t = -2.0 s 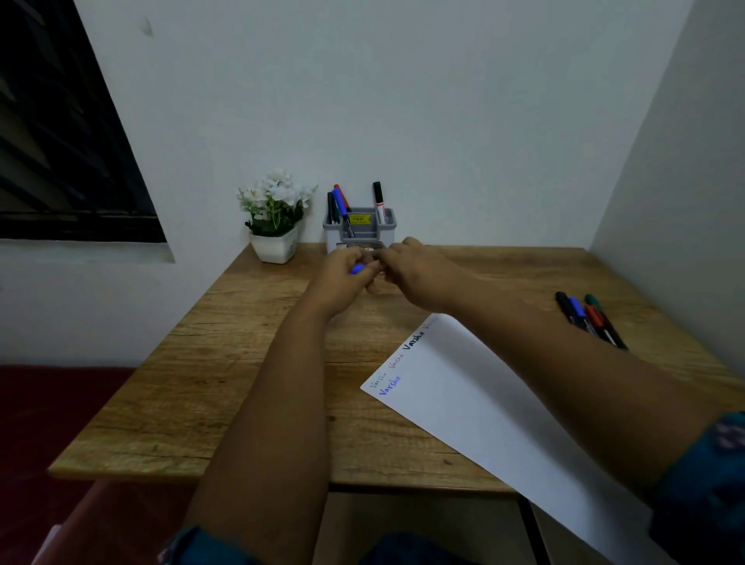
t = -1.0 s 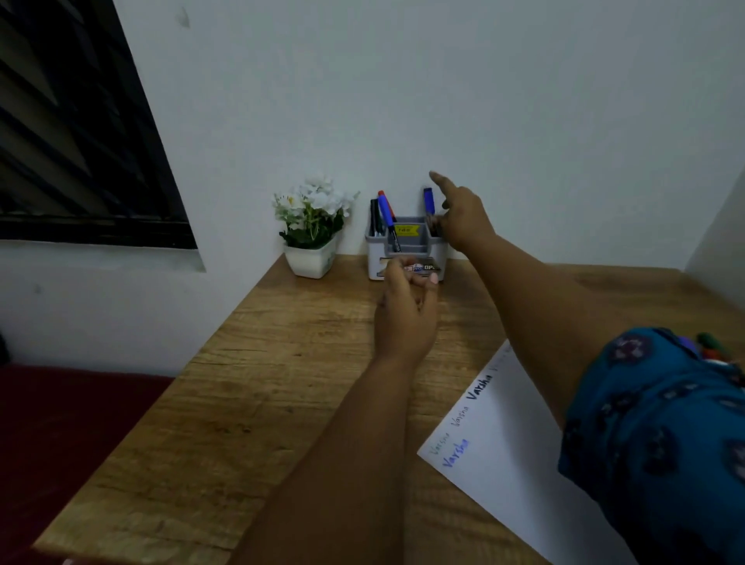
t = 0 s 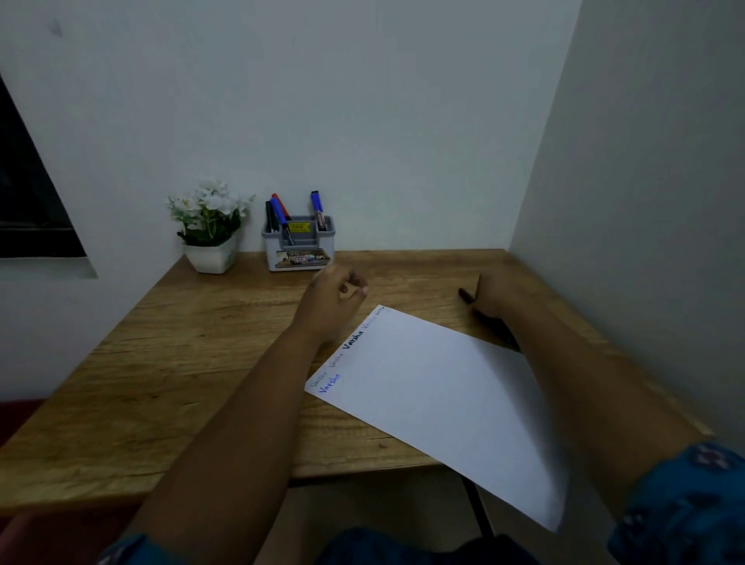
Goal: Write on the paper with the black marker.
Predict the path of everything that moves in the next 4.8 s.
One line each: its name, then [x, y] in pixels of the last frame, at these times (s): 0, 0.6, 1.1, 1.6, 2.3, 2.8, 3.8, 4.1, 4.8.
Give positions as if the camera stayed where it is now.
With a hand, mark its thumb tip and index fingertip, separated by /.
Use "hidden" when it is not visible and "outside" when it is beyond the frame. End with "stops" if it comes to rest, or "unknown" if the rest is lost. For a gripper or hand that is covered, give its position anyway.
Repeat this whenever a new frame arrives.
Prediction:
black marker: [478, 309] [373, 281] [357, 304] [372, 323] [376, 320] [375, 321] [377, 319] [377, 318] [393, 297]
black marker cap: [466, 296] [390, 307] [314, 319] [316, 319] [315, 318] [316, 319] [316, 319] [316, 319] [322, 314]
left hand: [364, 287]/[365, 286] [366, 270]/[366, 294] [329, 361]/[316, 335] [329, 359]/[315, 334] [329, 360]/[316, 334] [330, 359]/[319, 334] [329, 359]/[317, 335] [329, 359]/[317, 334] [337, 354]/[325, 331]
right hand: [469, 297]/[484, 300] [360, 277]/[364, 289] [356, 317]/[350, 313] [352, 355]/[344, 354] [354, 350]/[348, 350] [354, 353]/[349, 353] [353, 348]/[348, 349] [354, 348]/[352, 349] [364, 315]/[368, 304]

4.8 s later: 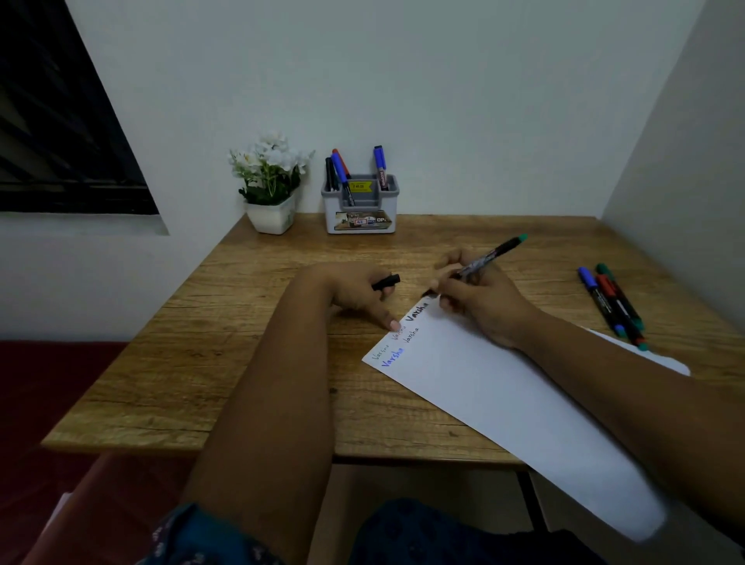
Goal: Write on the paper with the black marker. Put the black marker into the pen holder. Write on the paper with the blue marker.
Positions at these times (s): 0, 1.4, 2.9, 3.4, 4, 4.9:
black marker: [474, 267] [400, 212] [344, 183] stops
slim blue marker: [602, 303] [602, 303] [602, 303] [602, 303] [586, 291] [450, 247]
black marker cap: [387, 282] hidden [339, 161] hidden hidden hidden
blue marker cap: [587, 277] [587, 277] [587, 277] [587, 277] [568, 272] [422, 248]
left hand: [400, 326]/[387, 300] [378, 214]/[381, 222] [365, 217]/[360, 211] [443, 266]/[456, 257] [441, 264]/[446, 259] [439, 242]/[421, 263]
right hand: [432, 286]/[439, 274] [399, 211]/[399, 212] [402, 172]/[389, 146] [590, 273]/[607, 265] [565, 274]/[580, 275] [452, 251]/[434, 240]

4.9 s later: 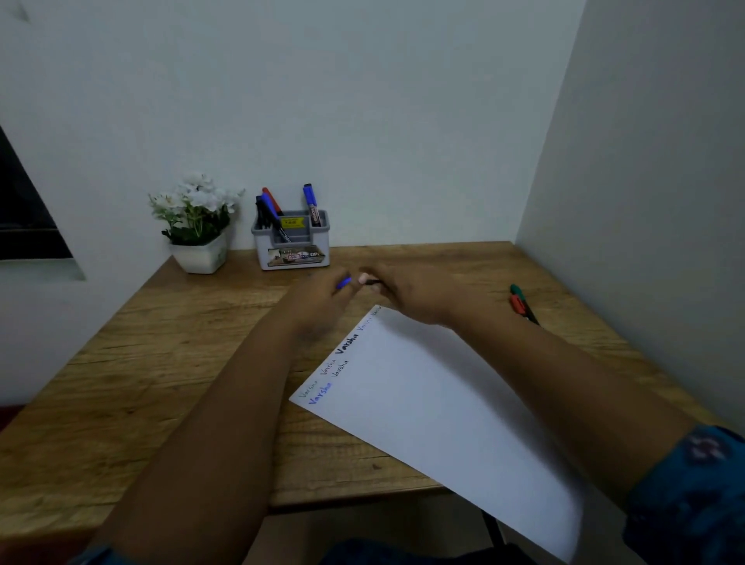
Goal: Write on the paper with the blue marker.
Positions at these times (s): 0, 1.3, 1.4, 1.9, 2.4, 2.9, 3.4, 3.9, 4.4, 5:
slim blue marker: [368, 282] [388, 314] [387, 305] [385, 309] [385, 307] [391, 303] [391, 302] [392, 302] [399, 295] [402, 290]
blue marker cap: [346, 283] [323, 304] stops
left hand: [363, 275]/[350, 296] [343, 334]/[327, 319] [344, 334]/[327, 319] [348, 334]/[328, 318] stops
right hand: [376, 284]/[360, 273] [360, 342]/[351, 338] [354, 333]/[351, 336] [352, 339]/[352, 343] [352, 337]/[352, 340] [361, 334]/[359, 337] [362, 333]/[359, 336] [363, 334]/[359, 336] [372, 326]/[368, 329] [373, 316]/[369, 320]

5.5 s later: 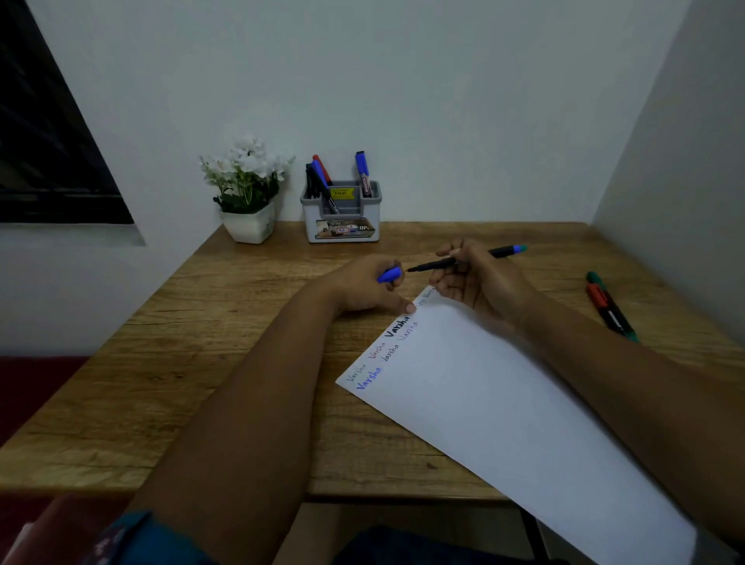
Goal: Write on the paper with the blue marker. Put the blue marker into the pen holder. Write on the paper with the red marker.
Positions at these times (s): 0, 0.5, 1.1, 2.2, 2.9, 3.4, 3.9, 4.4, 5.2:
slim blue marker: [468, 259] [453, 249] [406, 209] [367, 203] [362, 142] [338, 153] [331, 173] stops
red marker: [605, 310] [605, 310] [605, 310] [605, 310] [605, 310] [605, 310] [605, 310] [577, 296] [531, 274]
blue marker cap: [390, 275] [412, 261] [374, 234] [369, 171] [370, 119] [338, 133] [328, 168] stops
red marker cap: [596, 296] [596, 296] [596, 296] [596, 296] [596, 296] [596, 296] [596, 296] [565, 282] [516, 259]
left hand: [417, 311]/[399, 289] [425, 238]/[428, 254] [382, 214]/[380, 227] [331, 222]/[335, 215] [339, 225]/[332, 223] [340, 225]/[331, 222] [348, 227]/[341, 223] [431, 278]/[446, 257] [422, 275]/[427, 255]
right hand: [452, 252]/[440, 255] [421, 249]/[424, 254] [385, 223]/[416, 202] [366, 207]/[374, 150] [367, 152]/[378, 102] [345, 155]/[340, 117] [361, 164]/[347, 146] [490, 271]/[485, 263] [548, 276]/[542, 272]

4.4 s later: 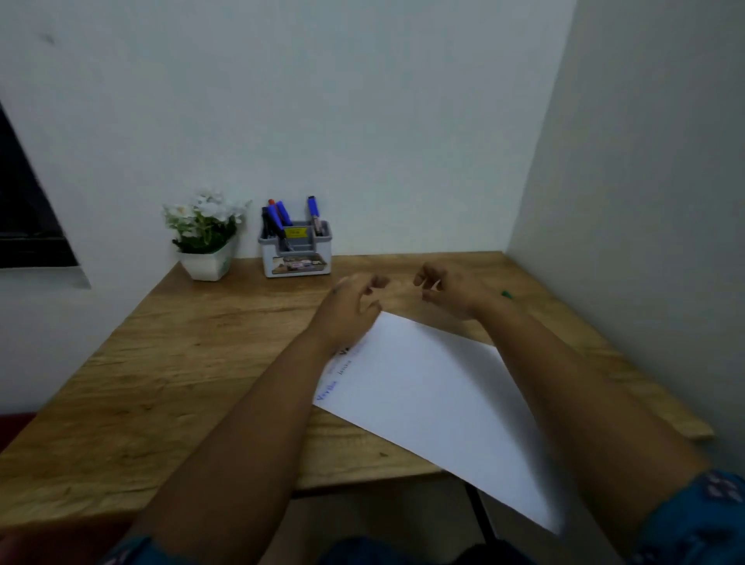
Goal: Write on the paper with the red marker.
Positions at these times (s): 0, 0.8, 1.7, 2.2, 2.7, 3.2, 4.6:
red marker: [489, 305] [459, 295] [401, 283] [392, 288] [402, 297] [401, 300] [407, 294]
red marker cap: [481, 298] [445, 284] [330, 298] stops
left hand: [376, 302]/[387, 284] [368, 300]/[372, 283] [350, 289]/[334, 314] [362, 322]/[335, 312] [359, 327]/[339, 310] stops
right hand: [423, 294]/[419, 288] [467, 295]/[464, 292] [402, 288]/[375, 270] [375, 283]/[368, 312] [377, 317]/[370, 317] [375, 329]/[371, 328] [380, 323]/[378, 322]

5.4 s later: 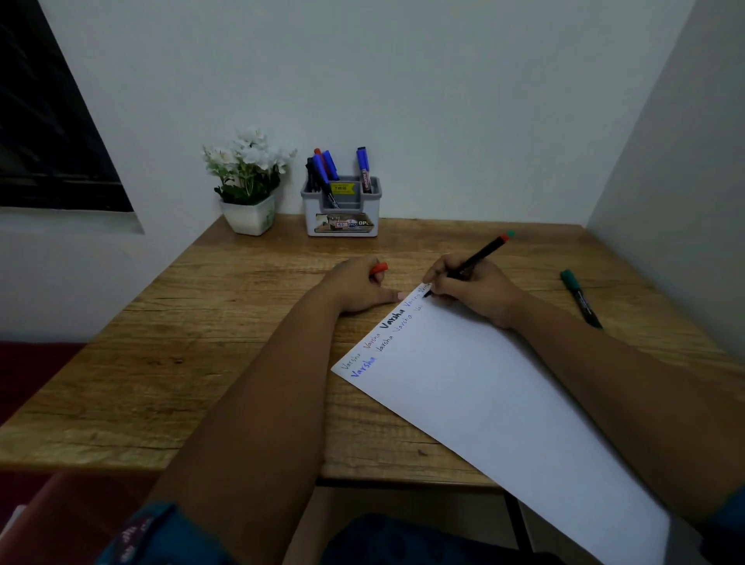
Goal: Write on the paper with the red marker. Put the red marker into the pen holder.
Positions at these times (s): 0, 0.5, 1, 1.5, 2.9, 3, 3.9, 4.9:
red marker: [470, 262] [465, 267] [468, 265] [472, 267] [483, 248] [487, 250] [469, 246] [428, 262]
red marker cap: [380, 268] [379, 268] [380, 269] [381, 270] [390, 259] [393, 261] hidden [393, 262]
left hand: [407, 294]/[384, 281] [408, 294]/[384, 283] [408, 295]/[383, 283] [411, 291]/[384, 283] [408, 252]/[409, 252] [417, 251]/[416, 255] [411, 255]/[413, 253] [421, 262]/[412, 262]
right hand: [435, 290]/[430, 288] [431, 293]/[429, 295] [433, 292]/[432, 296] [437, 289]/[433, 288] [464, 237]/[447, 241] [467, 245]/[460, 245] [457, 241]/[457, 246] [447, 255]/[446, 269]

